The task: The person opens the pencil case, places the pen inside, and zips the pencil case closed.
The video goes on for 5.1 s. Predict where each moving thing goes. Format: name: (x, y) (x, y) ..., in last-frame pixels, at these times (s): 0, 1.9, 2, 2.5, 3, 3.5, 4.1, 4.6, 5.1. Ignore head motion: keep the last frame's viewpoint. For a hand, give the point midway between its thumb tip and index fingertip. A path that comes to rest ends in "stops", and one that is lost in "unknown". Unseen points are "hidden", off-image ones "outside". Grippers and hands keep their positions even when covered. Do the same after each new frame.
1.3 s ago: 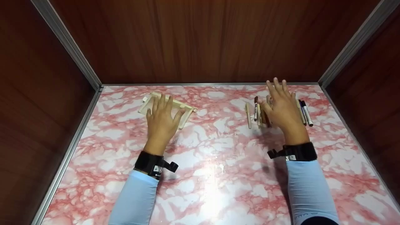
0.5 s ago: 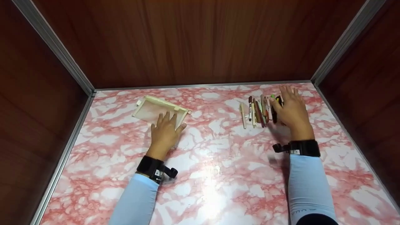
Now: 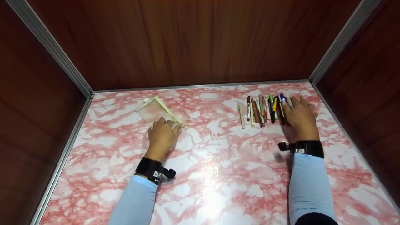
cream mesh pencil case: (159, 115) (166, 121) (166, 121) (175, 121) (180, 121) (181, 119) (180, 119) (181, 120) (178, 119)
white marker with black cap: hidden (300, 108) (300, 108) (298, 97) (260, 94) (213, 99) (188, 113) hidden hidden
right hand: (291, 97) (303, 113) (304, 111) (302, 96) (263, 89) (215, 97) (191, 113) (192, 115) (231, 99)

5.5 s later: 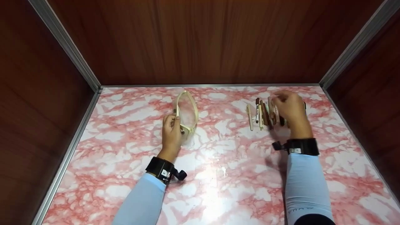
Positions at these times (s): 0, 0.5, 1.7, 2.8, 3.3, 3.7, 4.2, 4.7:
blue ballpoint pen: (306, 114) (306, 114) (305, 113) (307, 110) (299, 103) (279, 96) (239, 97) (208, 104)
right hand: (276, 94) (308, 101) (307, 114) (309, 109) (302, 99) (282, 90) (243, 91) (212, 98)

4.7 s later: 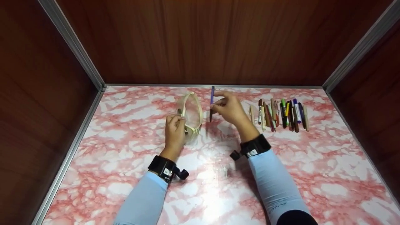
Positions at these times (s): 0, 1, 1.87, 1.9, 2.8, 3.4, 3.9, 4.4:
right hand: (215, 99) (200, 108) (267, 94) (269, 94) (314, 106) (311, 116) stops

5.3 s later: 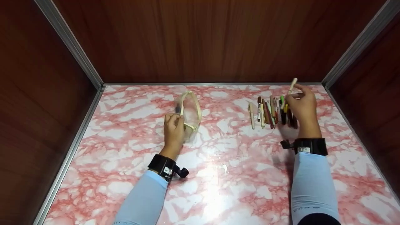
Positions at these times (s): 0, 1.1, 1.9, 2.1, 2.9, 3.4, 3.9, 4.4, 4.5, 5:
cream pen: (290, 92) (213, 98) (194, 115) hidden hidden hidden hidden hidden hidden hidden
right hand: (293, 88) (216, 93) (198, 110) (197, 113) (231, 95) (279, 88) (305, 97) (306, 107) (304, 108) (299, 113)

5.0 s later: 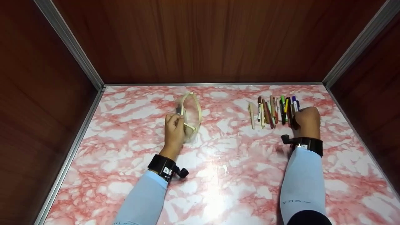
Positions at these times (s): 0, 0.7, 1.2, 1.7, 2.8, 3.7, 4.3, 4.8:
blue ballpoint pen: (299, 110) (298, 110) (298, 103) (288, 93) (232, 96) (192, 111) (185, 114) (186, 114)
right hand: (299, 113) (301, 109) (301, 97) (290, 87) (237, 89) (196, 108) (215, 104) (248, 96)

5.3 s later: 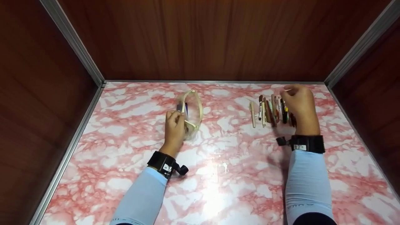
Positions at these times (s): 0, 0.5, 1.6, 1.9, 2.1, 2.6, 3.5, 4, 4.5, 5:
white marker with purple cap: (296, 108) (296, 108) (296, 107) (297, 105) (300, 101) (298, 87) (246, 87) (207, 102) (188, 108) (186, 112)
right hand: (285, 88) (306, 99) (298, 114) (301, 115) (298, 107) (294, 94) (249, 87) (211, 100) (193, 109) (204, 106)

